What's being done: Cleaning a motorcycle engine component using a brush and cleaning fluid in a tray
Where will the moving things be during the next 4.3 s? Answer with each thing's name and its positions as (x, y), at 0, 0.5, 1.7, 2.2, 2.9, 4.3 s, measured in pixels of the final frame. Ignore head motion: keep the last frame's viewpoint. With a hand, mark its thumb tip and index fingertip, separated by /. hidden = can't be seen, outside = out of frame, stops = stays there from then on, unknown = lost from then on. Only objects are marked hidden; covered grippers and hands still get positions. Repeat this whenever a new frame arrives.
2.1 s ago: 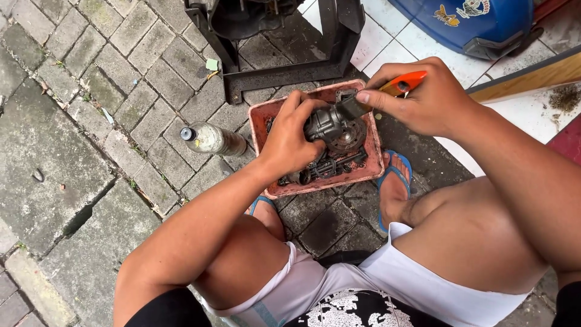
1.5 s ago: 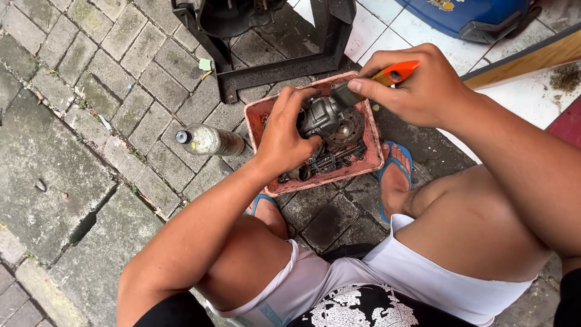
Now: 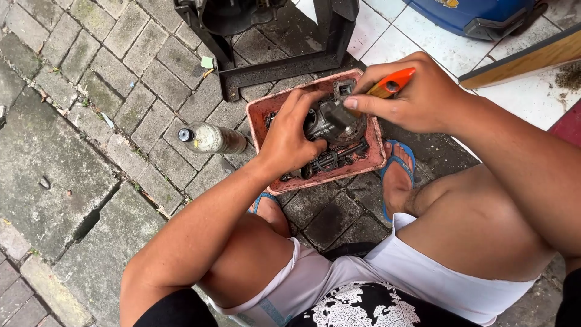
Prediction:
right hand: (349, 104)/(358, 103) (348, 107)/(358, 104) (353, 91)/(362, 92) (353, 102)/(359, 99) (356, 94)/(362, 94) (353, 95)/(357, 95)

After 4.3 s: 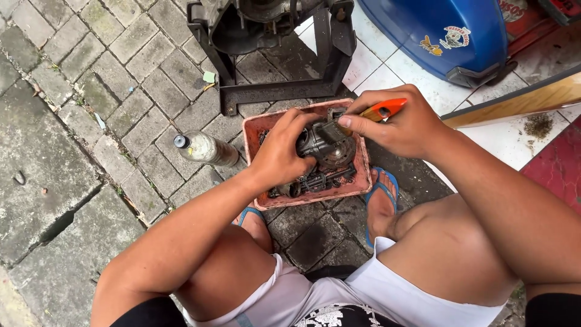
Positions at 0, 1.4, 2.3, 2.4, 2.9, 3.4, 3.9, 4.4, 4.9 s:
orange-handled paintbrush: (363, 118) (366, 106) (364, 119) (369, 117) (366, 119) (362, 126) stops
left hand: (308, 159)/(320, 116) (310, 161)/(318, 100) (311, 165)/(323, 103) stops
right hand: (344, 118)/(348, 119) (344, 109)/(350, 108) (341, 121)/(352, 122) (344, 117)/(356, 123) (342, 118)/(353, 124) (345, 131)/(353, 131) (342, 128)/(350, 131) (337, 128)/(345, 131) (339, 133)/(346, 133)

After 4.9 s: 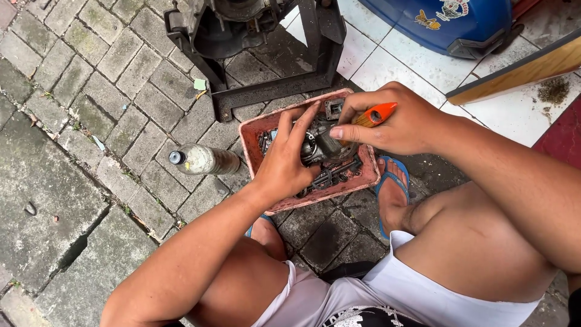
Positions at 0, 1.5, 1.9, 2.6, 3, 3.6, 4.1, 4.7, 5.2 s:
orange-handled paintbrush: (358, 125) (359, 124) (360, 121) (358, 121) (359, 122) (362, 134) (369, 129) (359, 120) (361, 122)
left hand: (311, 169)/(317, 103) (314, 173)/(322, 109) (313, 172)/(320, 105) (314, 171)/(321, 105) (315, 170)/(321, 104) (312, 172)/(321, 108) (319, 174)/(329, 110) (315, 168)/(321, 102) (314, 172)/(321, 105)

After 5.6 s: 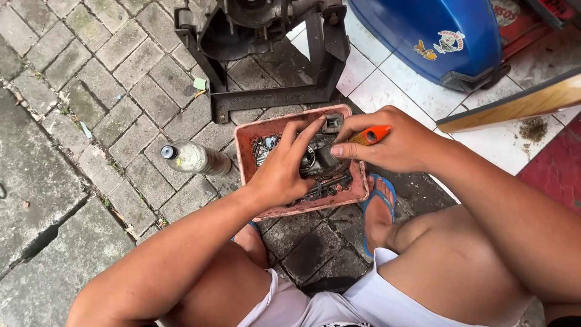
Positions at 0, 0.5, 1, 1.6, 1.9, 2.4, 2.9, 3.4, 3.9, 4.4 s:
orange-handled paintbrush: (357, 143) (356, 149) (357, 151) (356, 157) (354, 163) (349, 158) (348, 159) (353, 155) (354, 147) (357, 141)
grey metal carburetor body: (318, 159) (316, 161) (319, 161) (319, 161) (315, 158) (311, 155) (312, 153) (312, 154) (304, 150) (306, 149)
left hand: (309, 183)/(322, 119) (314, 179)/(324, 121) (318, 183)/(325, 135) (319, 182)/(322, 138) (314, 173)/(311, 146) (311, 165)/(303, 146) (311, 161)/(301, 145) (308, 152)/(297, 142) (296, 139)/(284, 137) (296, 140)/(285, 139)
right hand: (335, 149)/(340, 148) (335, 157)/(341, 158) (338, 158)/(339, 159) (343, 165)/(340, 164) (343, 172)/(339, 173) (338, 167)/(331, 165) (338, 170)/(333, 169) (339, 162)/(339, 163) (331, 151)/(344, 149) (334, 145)/(350, 150)

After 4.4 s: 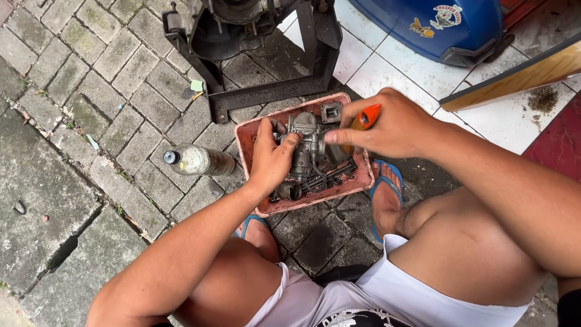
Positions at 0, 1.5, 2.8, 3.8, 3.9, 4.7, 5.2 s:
orange-handled paintbrush: (352, 130) (352, 139) (339, 160) (349, 138) (349, 141) (347, 145) (344, 139)
grey metal carburetor body: (304, 142) (310, 144) (308, 142) (315, 148) (314, 150) stops
left hand: (294, 133)/(282, 133) (307, 150)/(294, 142) (305, 147)/(292, 141) (311, 173)/(311, 142) (311, 173)/(312, 141) (314, 174)/(316, 135) (312, 176)/(316, 131)
right hand: (329, 136)/(347, 139) (334, 147)/(337, 151) (319, 175)/(319, 172) (333, 146)/(333, 147) (330, 148)/(331, 150) (332, 155)/(329, 154) (333, 148)/(331, 144)

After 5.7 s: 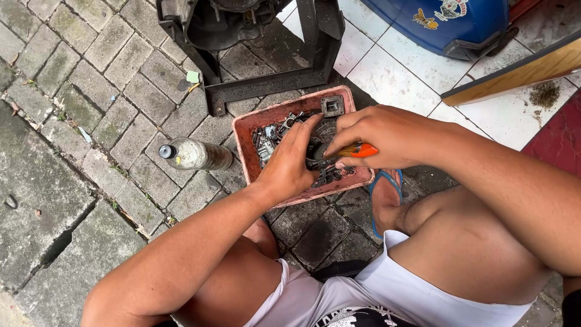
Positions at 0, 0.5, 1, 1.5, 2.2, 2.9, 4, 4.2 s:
orange-handled paintbrush: (345, 153) (340, 157) (342, 160) (343, 153) (364, 125) (373, 124) (358, 116) (358, 116)
grey metal carburetor body: (320, 148) (319, 151) (321, 151) (319, 148) (302, 124) (304, 122) (317, 138) (318, 139)
left hand: (313, 173)/(319, 115) (313, 177)/(323, 116) (313, 177)/(328, 120) (312, 175)/(324, 123) (296, 143)/(285, 108) (294, 139)/(291, 99) (298, 154)/(308, 108) (295, 154)/(308, 102)
right hand: (336, 163)/(329, 155) (334, 170)/(326, 159) (340, 171)/(326, 164) (341, 161)/(330, 157) (346, 133)/(332, 124) (354, 127)/(340, 122) (343, 125)/(342, 123) (342, 124)/(341, 121)

